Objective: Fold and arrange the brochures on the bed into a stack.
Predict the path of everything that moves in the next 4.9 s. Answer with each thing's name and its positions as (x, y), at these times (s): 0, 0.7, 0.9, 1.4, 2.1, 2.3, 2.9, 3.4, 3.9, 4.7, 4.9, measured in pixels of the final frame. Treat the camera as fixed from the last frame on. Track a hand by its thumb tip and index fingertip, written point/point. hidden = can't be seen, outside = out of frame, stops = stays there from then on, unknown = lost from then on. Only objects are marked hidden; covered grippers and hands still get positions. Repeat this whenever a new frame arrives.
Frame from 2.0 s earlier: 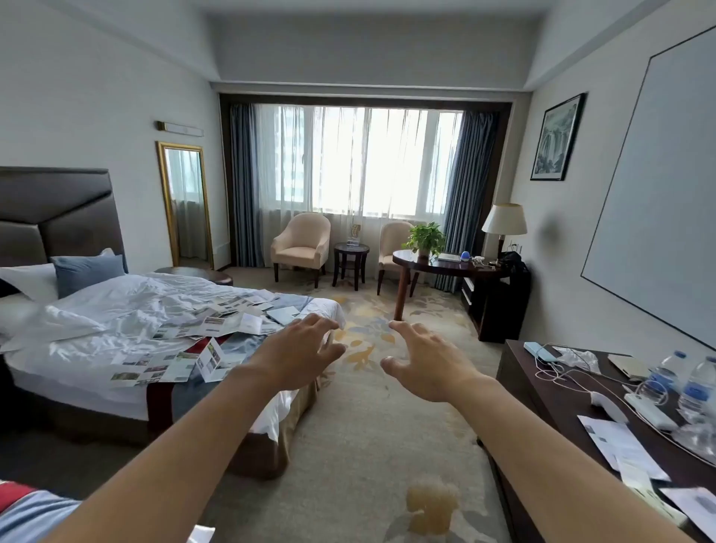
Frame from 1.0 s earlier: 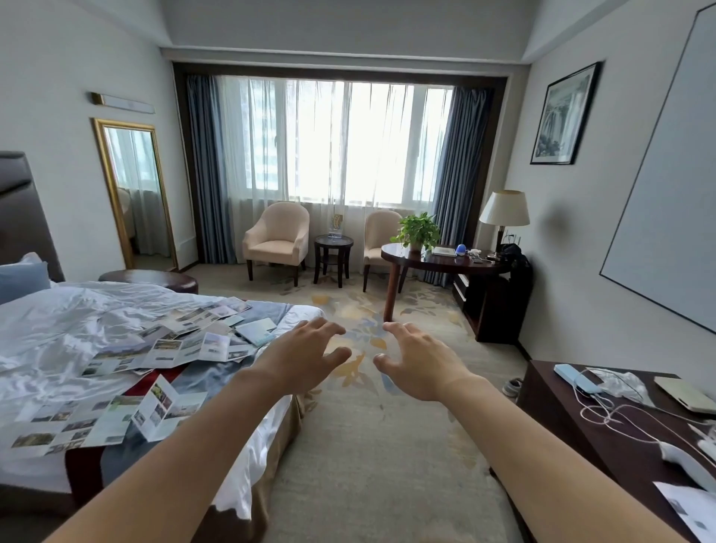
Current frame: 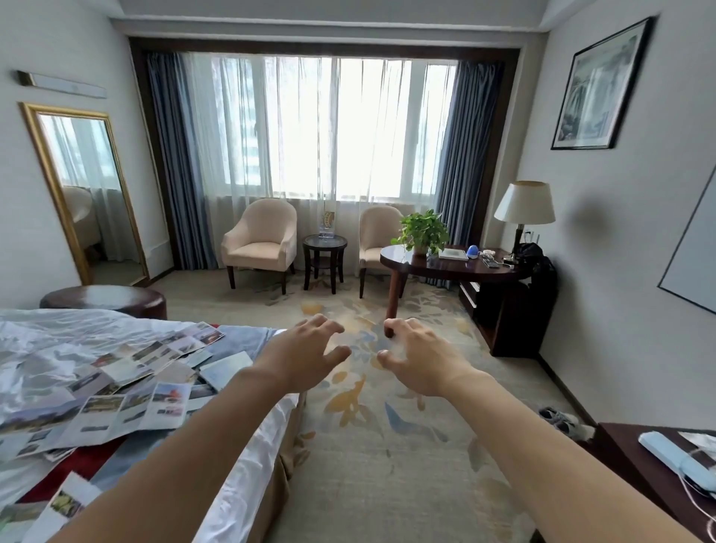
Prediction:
green brochure with blossom cover: (47, 517) (47, 517) (47, 517) (47, 517) (47, 517) (47, 517) (47, 517) (47, 517) (47, 517) outside outside
left hand: (350, 344)/(343, 324) (349, 270)/(345, 262) (348, 259)/(344, 254) (315, 237)/(313, 234) (222, 256)/(213, 257) (195, 273)/(185, 275) (140, 328)/(130, 334) (109, 373)/(98, 381) (39, 460)/(28, 465) (58, 517)/(49, 524) (75, 520)/(67, 525)
right hand: (377, 348)/(386, 316) (361, 269)/(365, 253) (356, 259)/(359, 245) (323, 240)/(325, 230) (229, 264)/(220, 258) (204, 281)/(190, 275) (154, 329)/(141, 327) (124, 378)/(106, 380) (66, 469)/(49, 471) (84, 497)/(86, 502) (106, 511)/(102, 511)

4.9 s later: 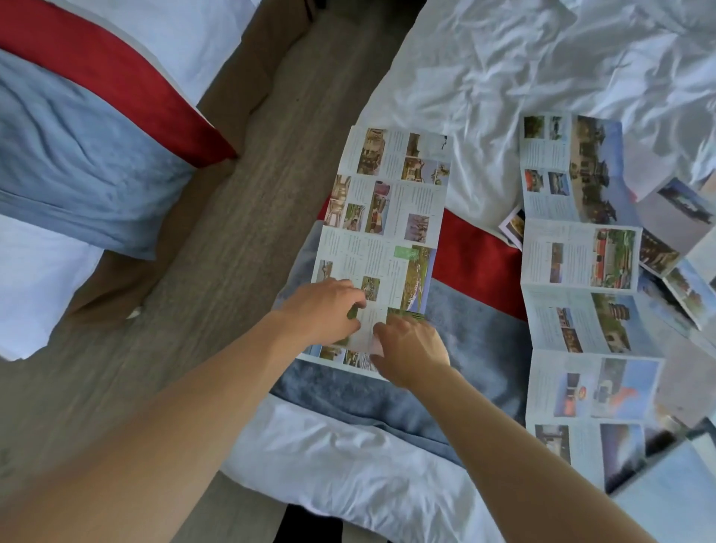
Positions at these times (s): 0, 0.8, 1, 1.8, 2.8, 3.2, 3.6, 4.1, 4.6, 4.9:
green brochure with blossom cover: (380, 252) (380, 251) (382, 251) (356, 294) (355, 298) (356, 304) (359, 322) (356, 320) (368, 317) (376, 332)
left hand: (359, 319)/(364, 305) (346, 342)/(351, 313) (336, 365)/(356, 311) (348, 321)/(352, 315) (316, 331)/(326, 316) (334, 328)/(336, 328) (334, 318)/(332, 306) (324, 316)/(330, 289) (359, 294)/(364, 300) (364, 323)/(348, 296)
right hand: (369, 353)/(381, 339) (358, 339)/(366, 311) (357, 369)/(365, 315) (392, 329)/(386, 318) (378, 331)/(393, 308) (400, 334)/(386, 326) (398, 320)/(382, 282) (372, 335)/(373, 286) (383, 315)/(377, 306) (399, 342)/(399, 322)

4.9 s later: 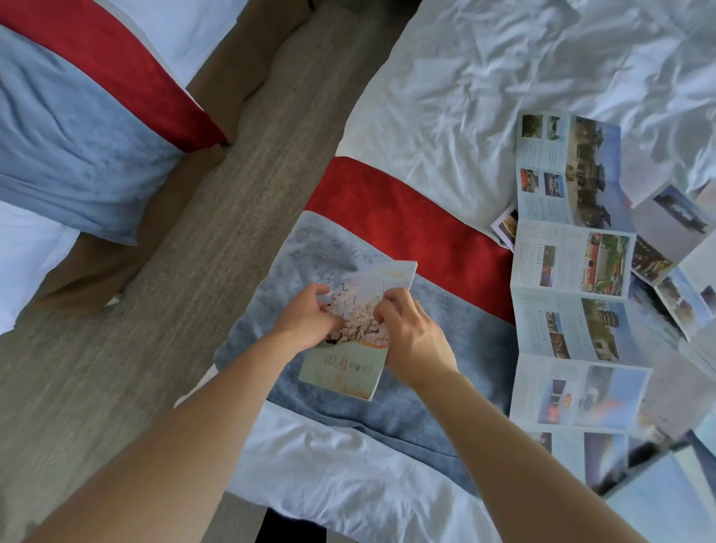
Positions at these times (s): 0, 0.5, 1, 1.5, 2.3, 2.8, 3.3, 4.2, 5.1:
green brochure with blossom cover: (358, 329) (362, 347) (362, 348) (353, 328) stops
green brochure with horse statue cover: (573, 296) (573, 296) (573, 296) (573, 296) (576, 304) (576, 326) (535, 310) (520, 326) (514, 342)
left hand: (346, 319)/(331, 290) (337, 359)/(358, 313) (341, 362)/(362, 323) (457, 340)/(457, 323) (541, 355)/(541, 336) (567, 346)/(550, 338) (498, 305)/(493, 295) (502, 310)/(499, 300) (524, 290)/(547, 261)
right hand: (380, 340)/(381, 319) (370, 379)/(372, 336) (378, 373)/(379, 332) (486, 360)/(495, 329) (557, 379)/(571, 340) (591, 370)/(584, 362) (556, 350)/(572, 301) (554, 339)/(547, 329) (552, 311)/(575, 284)

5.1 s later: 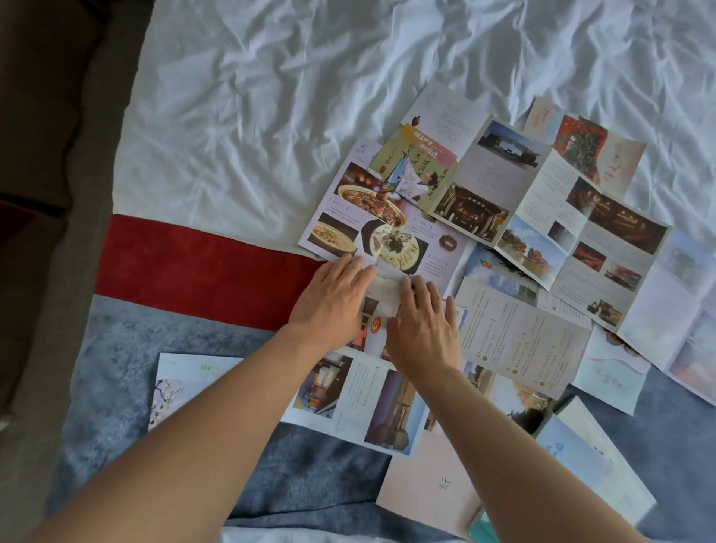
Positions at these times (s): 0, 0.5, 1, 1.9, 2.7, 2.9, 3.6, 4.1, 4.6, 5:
green brochure with horse statue cover: (369, 358) (357, 372) (330, 445) (345, 431) (209, 448) (189, 450) (193, 436) stops
left hand: (356, 304)/(371, 262) (338, 307)/(347, 295) (303, 392)/(314, 389) (326, 388)/(341, 369) (179, 450)/(160, 405) (160, 462)/(141, 422) (164, 449)/(149, 411) (180, 452)/(193, 402) (252, 368)/(269, 346) (387, 397)/(384, 375)
right hand: (392, 317)/(409, 277) (389, 327)/(394, 308) (358, 403)/(359, 408) (361, 429)/(360, 405) (234, 451)/(242, 388) (215, 457)/(219, 396) (222, 445)/(218, 394) (218, 447)/(211, 403) (296, 403)/(306, 355) (439, 428)/(445, 395)

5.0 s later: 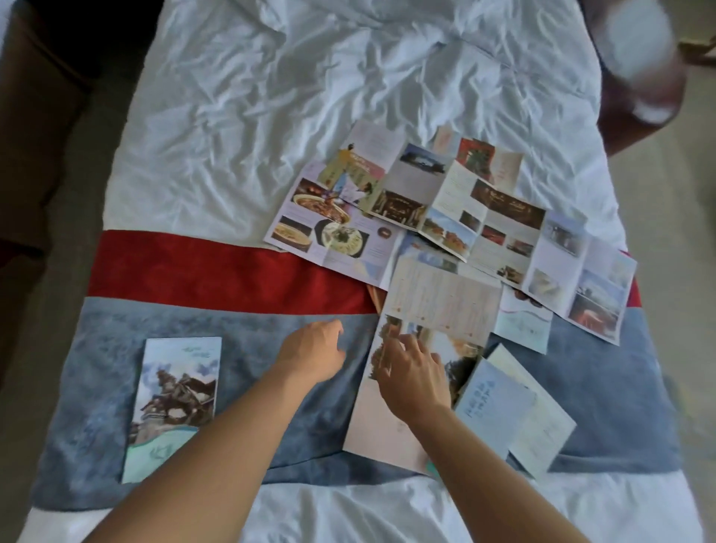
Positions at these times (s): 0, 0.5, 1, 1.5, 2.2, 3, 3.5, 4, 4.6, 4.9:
pink brochure with red gate cover: (443, 300) (441, 304) (437, 298) (398, 319) (393, 291) (396, 317) (406, 314) (404, 322) (336, 299) (313, 316)
left hand: (342, 348)/(340, 335) (377, 371)/(367, 348) (383, 338)/(394, 318) (358, 357)/(349, 364) (357, 318)/(348, 283) (346, 339)/(344, 335) (365, 326)/(364, 280) (348, 324)/(354, 315) (282, 313)/(292, 304) (250, 334)/(265, 321)
right hand: (384, 364)/(388, 342) (415, 397)/(418, 362) (406, 376)/(409, 350) (384, 365)/(392, 370) (405, 326)/(411, 314) (381, 354)/(385, 355) (406, 331)/(412, 326) (395, 337)/(411, 305) (354, 331)/(390, 299) (366, 332)/(369, 330)

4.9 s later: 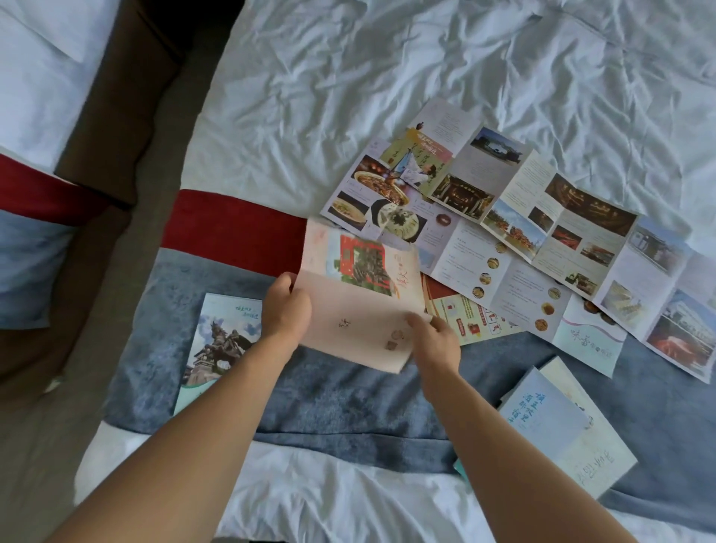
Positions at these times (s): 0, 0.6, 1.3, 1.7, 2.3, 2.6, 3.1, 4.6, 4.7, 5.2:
pink brochure with red gate cover: (358, 294) (324, 301) (283, 326) (286, 346) (199, 358) (202, 357) (204, 354) (224, 355) (223, 355) (212, 346)
left hand: (296, 302)/(312, 291) (281, 288)/(269, 294) (265, 324)/(251, 311) (266, 342)/(266, 312) (201, 361)/(194, 314) (199, 366)/(204, 328) (202, 388)/(219, 336) (220, 359)/(218, 317) (219, 358)/(220, 316) (299, 301)/(304, 286)
right hand: (411, 318)/(413, 317) (379, 322)/(372, 324) (352, 369)/(340, 338) (338, 339)/(364, 323) (234, 365)/(262, 320) (235, 376)/(254, 328) (221, 394)/(225, 342) (247, 372)/(263, 329) (249, 368)/(266, 327) (337, 322)/(355, 293)

